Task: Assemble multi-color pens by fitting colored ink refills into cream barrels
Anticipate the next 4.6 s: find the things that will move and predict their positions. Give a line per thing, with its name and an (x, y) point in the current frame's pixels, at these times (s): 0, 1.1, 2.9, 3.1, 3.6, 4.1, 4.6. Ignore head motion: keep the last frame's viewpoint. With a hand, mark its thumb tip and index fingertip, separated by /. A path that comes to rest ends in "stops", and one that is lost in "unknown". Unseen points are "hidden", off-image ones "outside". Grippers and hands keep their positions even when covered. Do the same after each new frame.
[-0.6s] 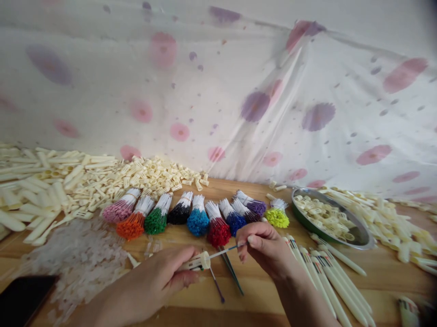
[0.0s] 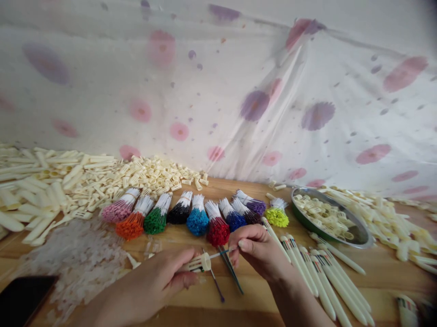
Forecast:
cream multi-color pen barrel: (195, 265) (196, 268) (183, 252) (183, 253) (184, 254) (188, 266) (169, 234)
light blue ink refill: (218, 253) (209, 265) (196, 247) (196, 246) (198, 249) hidden hidden
green metal tweezers: (232, 272) (232, 272) (214, 247) (214, 247) (215, 249) (213, 265) (218, 251)
left hand: (199, 274)/(199, 277) (199, 276)/(204, 276) (192, 257)/(193, 261) unknown
right hand: (240, 244)/(234, 250) (220, 257)/(215, 250) (215, 250)/(206, 248) (216, 250)/(206, 246) (218, 251)/(210, 251) (220, 266)/(209, 264) (223, 252)/(220, 251)

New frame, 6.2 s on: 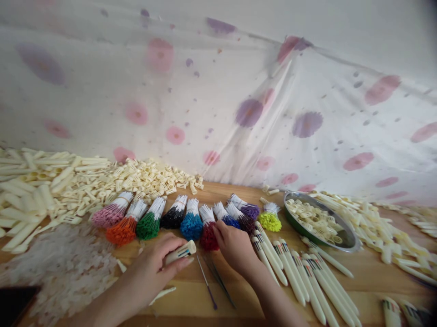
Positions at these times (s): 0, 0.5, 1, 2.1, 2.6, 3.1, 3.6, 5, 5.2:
cream multi-color pen barrel: (178, 254) (181, 256) (195, 253) (181, 257) (184, 265) stops
green metal tweezers: (220, 282) (220, 282) (220, 282) (220, 282) (220, 282) (220, 282) (220, 282) (220, 282) (221, 268)
red ink refill: hidden hidden hidden (226, 248) (216, 259) (213, 263) (211, 265) (199, 264) (201, 264)
left hand: (188, 256)/(190, 250) (190, 259)/(192, 251) (206, 250)/(207, 253) (189, 260)/(197, 252) (192, 269)/(203, 258) (193, 272)/(204, 260) (195, 275)/(207, 261) (192, 276)/(203, 264) (194, 275)/(204, 266)
right hand: (216, 227)/(216, 234) (215, 223)/(211, 223) (216, 225)/(215, 233) (252, 249)/(252, 255) (235, 253)/(236, 261) (229, 255)/(231, 264) (229, 262)/(225, 267) (227, 272)/(232, 267) (226, 277)/(226, 276)

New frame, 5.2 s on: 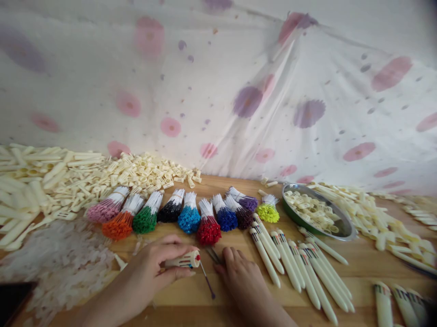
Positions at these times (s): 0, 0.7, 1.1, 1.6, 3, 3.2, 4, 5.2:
cream multi-color pen barrel: (181, 261) (183, 252) (184, 251) (185, 253) (188, 267) (188, 267) (190, 274) (192, 282)
green metal tweezers: (218, 261) (225, 256) (224, 260) (223, 259) (223, 266) (223, 267) (225, 274) (226, 282)
red ink refill: (197, 257) (197, 249) (198, 248) (198, 250) (203, 265) (203, 266) (201, 273) (202, 285)
left hand: (190, 268)/(200, 258) (187, 252)/(197, 244) (188, 251)/(198, 243) (188, 256)/(200, 245) (196, 273)/(209, 253) (197, 274)/(210, 253) (197, 283)/(211, 266) (199, 293)/(214, 274)
right hand: (224, 268)/(223, 266) (219, 263)/(215, 264) (216, 266)/(215, 271) (219, 265)/(217, 266) (225, 269)/(221, 271) (225, 270)/(220, 272) (226, 280)/(222, 278) (231, 284)/(225, 289)

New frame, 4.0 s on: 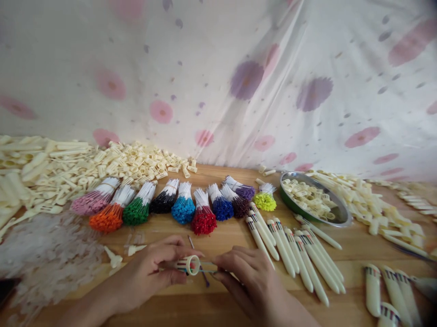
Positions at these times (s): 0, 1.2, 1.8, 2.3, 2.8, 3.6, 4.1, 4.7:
cream multi-color pen barrel: (182, 266) (183, 275) (183, 279) (184, 281) (184, 273) (175, 246) (178, 250) (191, 249)
green metal tweezers: (216, 269) (218, 276) (219, 278) (217, 280) (217, 277) (221, 260) stops
red ink refill: (193, 265) (194, 277) (193, 283) hidden hidden hidden hidden hidden
left hand: (189, 275)/(204, 257) (191, 286)/(207, 266) (194, 291)/(212, 269) (192, 292)/(212, 269) (186, 279)/(208, 256) (184, 248)/(189, 240) (191, 253)/(193, 246) (212, 233)/(212, 235)
right hand: (218, 272)/(214, 270) (224, 277)/(217, 282) (228, 282)/(220, 286) (227, 283)/(216, 286) (226, 283)/(215, 282) (231, 222)/(234, 228) (221, 203)/(225, 200) (219, 210)/(223, 211)

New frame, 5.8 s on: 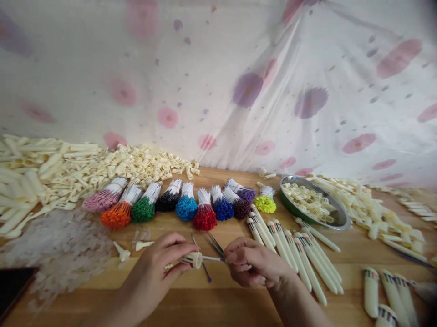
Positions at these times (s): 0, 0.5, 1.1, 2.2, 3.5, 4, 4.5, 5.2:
cream multi-color pen barrel: (184, 262) (189, 264) (183, 260) (175, 243) (182, 258) (183, 261) (173, 251) (178, 252)
green metal tweezers: (219, 248) (219, 248) (218, 243) (213, 255) (213, 262) (211, 263) (223, 239) (226, 250)
dark blue ink refill: (212, 259) (210, 264) (201, 260) (192, 241) (200, 258) hidden hidden hidden
left hand: (184, 258)/(200, 250) (187, 261)/(204, 253) (184, 255)/(199, 248) (176, 241)/(186, 230) (184, 258)/(188, 253) (185, 257)/(191, 253) (181, 250)/(176, 251) (186, 252)/(177, 253)
right hand: (231, 260)/(247, 264) (221, 264)/(240, 270) (211, 246)/(222, 252) (202, 253)/(205, 262) (214, 259)/(214, 274) (215, 262)/(212, 274) (222, 239)/(225, 243) (245, 201)/(248, 202)

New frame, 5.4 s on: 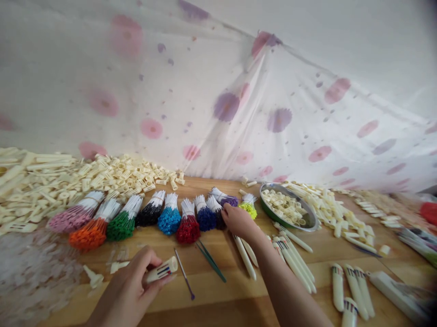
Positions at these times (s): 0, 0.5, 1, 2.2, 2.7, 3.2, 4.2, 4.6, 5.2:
cream multi-color pen barrel: (159, 272) (160, 274) (158, 276) (158, 270) (155, 276) outside (142, 301) (140, 290) (142, 287)
cream pen with colored sliders: (244, 256) (239, 258) (235, 262) stops
left hand: (168, 271)/(159, 273) (167, 274)/(160, 277) (163, 274)/(159, 276) (159, 267)/(159, 268) (168, 262)/(170, 267) (146, 292)/(158, 295) (137, 303)/(140, 305) (147, 288)/(145, 287) (147, 288)/(144, 285)
right hand: (220, 213)/(224, 212) (222, 219)/(224, 215) (228, 222)/(229, 232) (227, 228)/(232, 236) (226, 224)/(231, 235) (233, 219)/(228, 236) (226, 222)/(229, 235) (231, 220)/(231, 233) (239, 216)/(235, 229)

